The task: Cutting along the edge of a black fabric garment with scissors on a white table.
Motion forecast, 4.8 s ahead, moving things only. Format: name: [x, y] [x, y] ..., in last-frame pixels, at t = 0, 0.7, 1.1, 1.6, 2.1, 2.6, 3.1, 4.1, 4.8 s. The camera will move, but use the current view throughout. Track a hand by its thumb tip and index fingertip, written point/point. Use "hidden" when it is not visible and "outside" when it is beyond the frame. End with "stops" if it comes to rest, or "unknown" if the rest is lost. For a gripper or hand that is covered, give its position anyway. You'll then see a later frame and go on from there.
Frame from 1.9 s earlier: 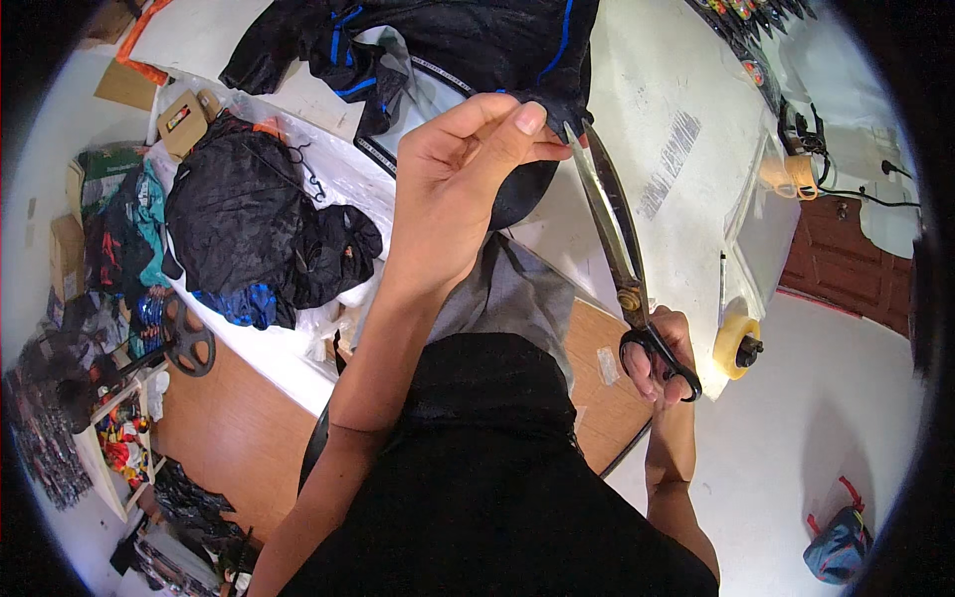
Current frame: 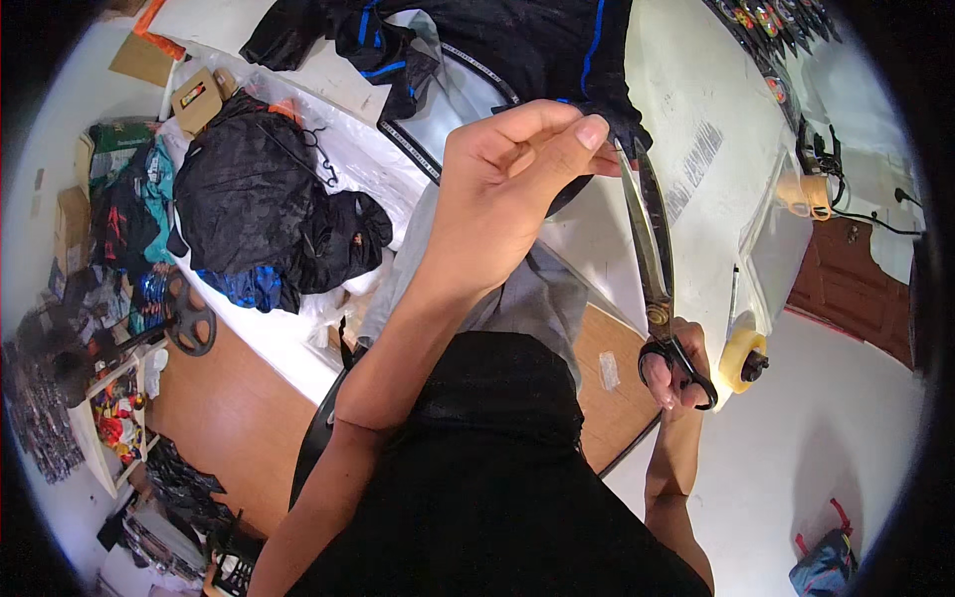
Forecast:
large black-handled tailor scissors: [658, 315] [685, 226] [714, 110] [676, 177] [656, 180] [597, 213] [566, 212] [562, 266] [593, 263]
black jacket with blue stripes: [492, 37] [507, 21] [524, 19] [497, 26] [496, 14] [501, 10] stops
left hand: [596, 128]/[616, 140] [595, 135]/[616, 150] [607, 195]/[603, 186] [486, 115]/[475, 91] [484, 92]/[460, 92] [541, 150]/[518, 83] [535, 173]/[529, 123] [532, 164]/[508, 90] [550, 150]/[529, 90]
right hand: [698, 405]/[668, 382] [680, 342]/[653, 329] [656, 193]/[678, 204] [632, 240]/[646, 246] [618, 249]/[630, 257] [573, 313]/[594, 315] [556, 314]/[576, 310] [621, 351]/[589, 347] [647, 342]/[618, 336]

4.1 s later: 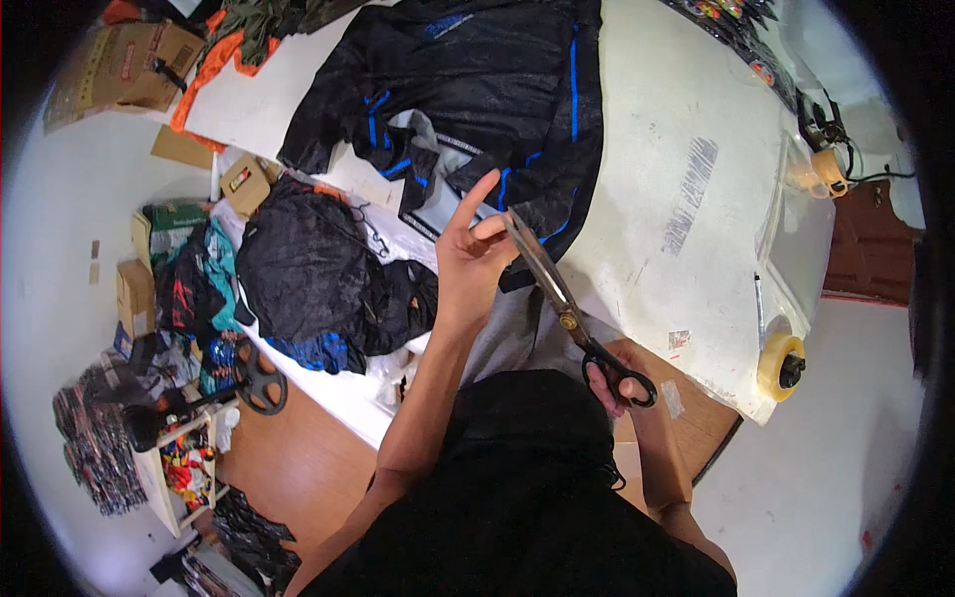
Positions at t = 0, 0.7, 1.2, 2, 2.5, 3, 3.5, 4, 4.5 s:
large black-handled tailor scissors: [569, 319] [597, 312] [614, 317] [610, 324] [623, 322] [618, 328] [615, 326] [616, 319] [633, 317]
left hand: [525, 240]/[494, 178] [533, 227]/[509, 176] [528, 232]/[501, 179] [529, 238]/[511, 186] stops
right hand: [625, 387]/[605, 386] [647, 375]/[631, 373] [628, 383]/[637, 385] [647, 397]/[642, 390] [649, 389]/[650, 388] [658, 399]/[650, 389] [661, 398]/[647, 389] [652, 388]/[651, 382] [672, 388]/[656, 383]

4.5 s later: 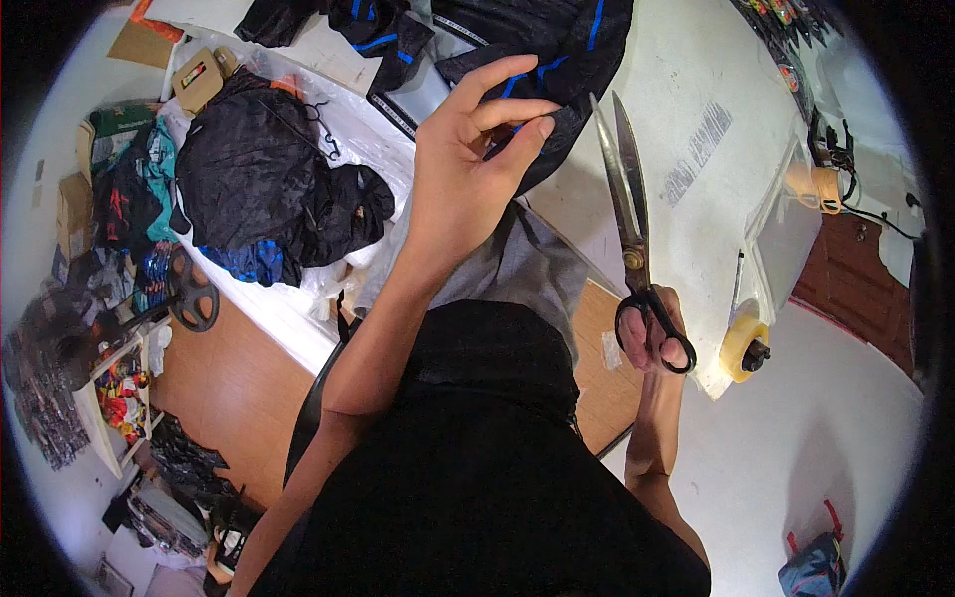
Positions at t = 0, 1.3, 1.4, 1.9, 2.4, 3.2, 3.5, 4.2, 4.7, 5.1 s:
large black-handled tailor scissors: [634, 258] [629, 239] [628, 231] [762, 193] [759, 189] [705, 79] [641, 45] [674, 47] [632, 97] [653, 104]
black jacket with blue stripes: [515, 24] [515, 24] [515, 24] outside outside outside [636, 4] [641, 14] [679, 17] [659, 10]
left hand: [550, 127]/[536, 67] [560, 124]/[555, 104] [550, 127]/[548, 114] [687, 82]/[688, 83] [567, 35]/[560, 7] [522, 70]/[515, 42] [488, 50]/[473, 45] [510, 144]/[497, 110] [571, 179]/[567, 162] [515, 158]/[511, 140]
right hand: [672, 349]/[644, 338] [675, 329]/[639, 327] [670, 326]/[635, 324] [764, 292]/[720, 275] [728, 228]/[716, 246] [656, 113]/[655, 118] [605, 75]/[613, 72] [628, 61]/[633, 65] [571, 153]/[586, 157] [567, 179]/[593, 167]

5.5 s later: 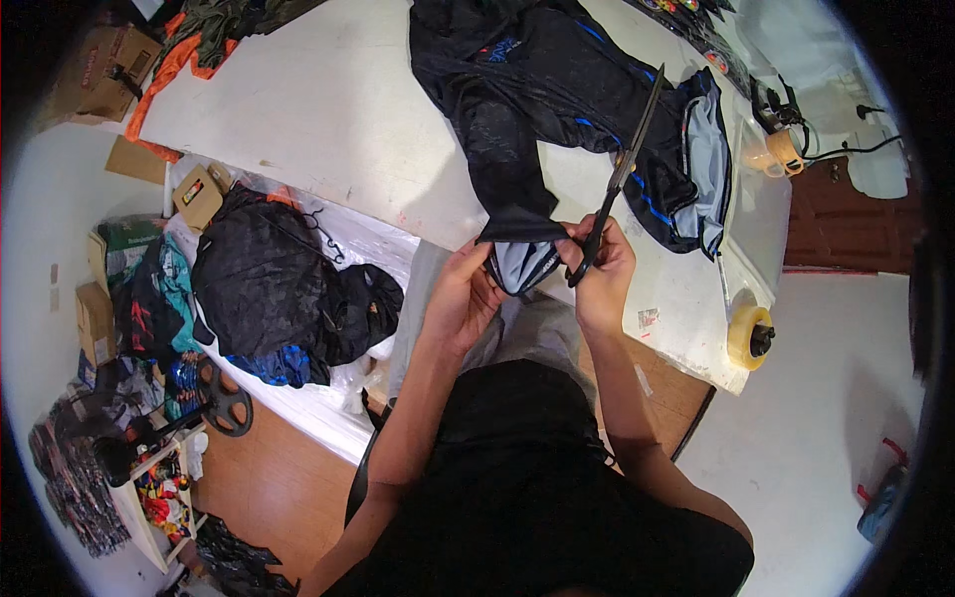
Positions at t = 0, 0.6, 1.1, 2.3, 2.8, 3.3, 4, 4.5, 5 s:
large black-handled tailor scissors: [622, 167] [589, 142] [711, 123] [670, 118] [622, 117] [584, 284] [582, 329] stops
black jacket with blue stripes: [555, 82] [542, 86] [535, 86] [531, 107] [535, 106] [518, 95] [494, 105] [498, 111] [504, 110]
left hand: [478, 240]/[499, 232] [516, 262]/[534, 283] [484, 224]/[510, 218] [518, 243]/[516, 218] [523, 242]/[520, 213] [427, 218]/[434, 200] [435, 231]/[426, 213] [438, 233]/[428, 215] [437, 242]/[425, 222]
right hand: [557, 243]/[576, 230] [558, 220]/[573, 220] [627, 219]/[657, 217] [575, 224]/[615, 222] [541, 247]/[574, 237] [609, 381]/[599, 353] [639, 403]/[617, 382] stops

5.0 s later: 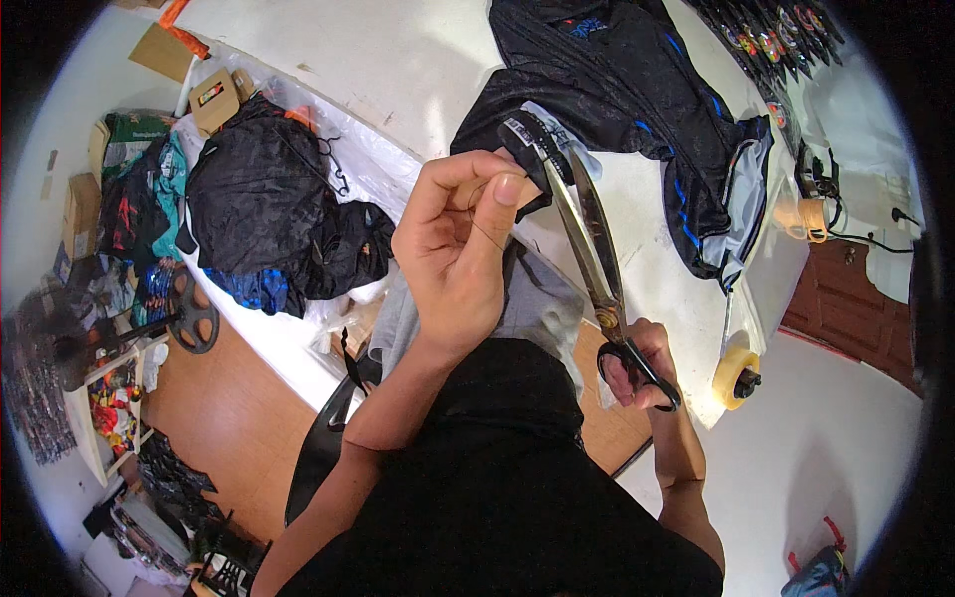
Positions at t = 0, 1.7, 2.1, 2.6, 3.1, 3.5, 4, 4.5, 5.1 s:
large black-handled tailor scissors: [609, 318] [728, 144] [701, 172] [758, 198] [773, 156] [788, 160] [750, 176] [647, 273] [633, 255]
black jacket with blue stripes: [624, 78] [643, 84] [643, 80] [643, 88] [650, 90] [643, 90] [638, 87] [647, 80] [632, 85]
left hand: [505, 188]/[497, 162] [575, 206]/[595, 197] [601, 228]/[599, 173] [608, 251]/[594, 152] [617, 277]/[629, 197] [606, 269]/[604, 175] [596, 246]/[574, 139] [571, 183]/[545, 84] [565, 176]/[553, 124]
right hand: [645, 412]/[626, 384] [624, 230]/[662, 241] [615, 257]/[654, 268] [646, 272]/[684, 284] [643, 236]/[683, 253] [676, 222]/[703, 248] [642, 262]/[670, 280] [648, 388]/[632, 355] [613, 369]/[614, 344]

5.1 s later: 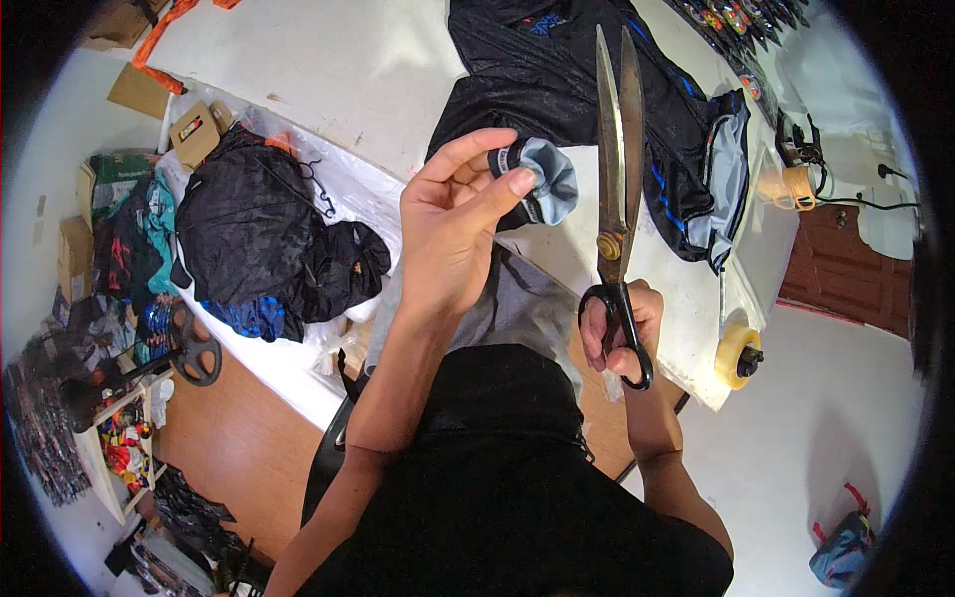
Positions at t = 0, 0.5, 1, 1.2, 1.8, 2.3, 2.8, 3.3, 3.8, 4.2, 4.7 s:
large black-handled tailor scissors: [610, 246] [616, 237] [589, 248] [582, 276] [563, 298] [561, 296] [612, 251] [683, 131] [717, 107] [728, 118] [706, 164]
black jacket with blue stripes: [585, 75] [586, 73] [604, 77] [590, 76] [584, 82] [586, 85] stops
left hand: [528, 175]/[510, 125] [528, 183]/[527, 148] [479, 156]/[501, 150] [456, 151]/[485, 139] [464, 154]/[489, 138] [465, 157]/[490, 141] [517, 181]/[492, 114] [533, 202]/[506, 127] [573, 233]/[564, 163] [568, 235]/[560, 159] [552, 218]/[531, 141]
right hand: [601, 364]/[602, 338] [606, 356]/[607, 332] [593, 359]/[594, 337] [601, 378]/[596, 353] [590, 395]/[588, 368] [573, 378]/[595, 369] [616, 356]/[613, 348] [589, 253]/[624, 256] [605, 207]/[648, 220] [625, 217]/[662, 223] [632, 271]/[655, 277]

